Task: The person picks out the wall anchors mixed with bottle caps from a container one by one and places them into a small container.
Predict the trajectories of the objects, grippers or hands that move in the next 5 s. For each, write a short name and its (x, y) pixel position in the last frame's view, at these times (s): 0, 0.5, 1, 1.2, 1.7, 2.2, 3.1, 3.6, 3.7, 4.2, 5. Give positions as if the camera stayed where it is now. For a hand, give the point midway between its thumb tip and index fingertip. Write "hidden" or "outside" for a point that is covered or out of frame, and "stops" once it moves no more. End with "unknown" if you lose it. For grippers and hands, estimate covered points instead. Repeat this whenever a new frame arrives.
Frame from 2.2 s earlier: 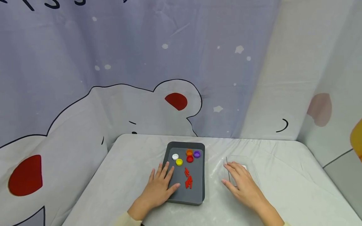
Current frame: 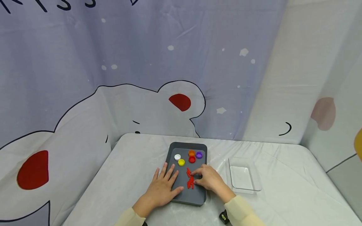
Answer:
red wall anchor: (193, 179) (193, 179) (193, 178) (193, 178) (200, 168) (215, 163) (236, 160) (232, 175) stops
right hand: (191, 178) (190, 178) (192, 178) (192, 178) (197, 168) (213, 163) (233, 160) (234, 158) (232, 158) (215, 161) (200, 166)

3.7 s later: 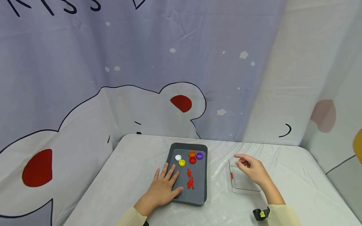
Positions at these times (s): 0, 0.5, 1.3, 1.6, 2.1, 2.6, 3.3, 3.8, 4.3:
right hand: (232, 158) (215, 161) (201, 166) (198, 168) (193, 174) (191, 178) stops

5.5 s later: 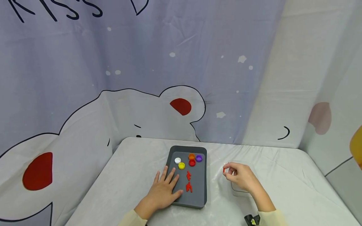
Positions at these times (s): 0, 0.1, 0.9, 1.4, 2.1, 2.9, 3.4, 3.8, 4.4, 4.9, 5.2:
red wall anchor: (224, 170) (227, 170) (235, 181) stops
red wall anchor: (191, 190) (191, 190) (191, 190) (191, 190) (191, 190) (191, 190) (191, 190) (191, 188) (191, 187) (192, 183) (195, 176)
right hand: (221, 171) (224, 171) (235, 170) (219, 171) (201, 173) (190, 182) (188, 187) (188, 188) (188, 188) (190, 183) (192, 177)

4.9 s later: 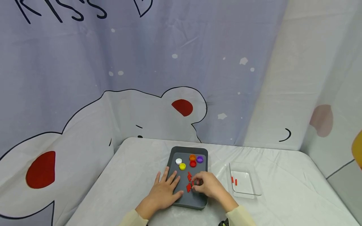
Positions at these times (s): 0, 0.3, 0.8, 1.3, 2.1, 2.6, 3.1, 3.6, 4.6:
red wall anchor: (193, 184) (196, 177) (203, 173) (218, 166) (238, 165) (243, 164) (238, 179) stops
right hand: (191, 184) (193, 178) (201, 173) (215, 167) (235, 164) (240, 163) (233, 163) (217, 164) (199, 172)

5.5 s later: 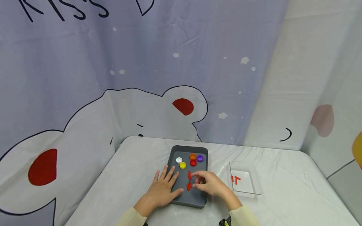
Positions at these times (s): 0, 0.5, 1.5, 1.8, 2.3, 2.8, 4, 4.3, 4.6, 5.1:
red wall anchor: (191, 186) (191, 186) (190, 185) (191, 185) (192, 184) (195, 177) (216, 165) (220, 164) (227, 163) (237, 163)
right hand: (190, 180) (189, 184) (188, 185) (188, 185) (190, 185) (193, 177) (214, 166) (219, 165) (224, 164) (234, 164)

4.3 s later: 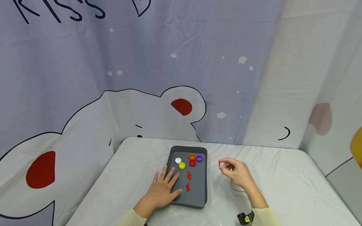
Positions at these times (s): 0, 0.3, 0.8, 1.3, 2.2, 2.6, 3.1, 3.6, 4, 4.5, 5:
red wall anchor: (219, 164) (226, 163) (236, 163) (242, 163) (245, 193) stops
right hand: (218, 165) (223, 164) (233, 163) (239, 163) (231, 162) (218, 164) (208, 168) (197, 176) (191, 179) (188, 184) (186, 186)

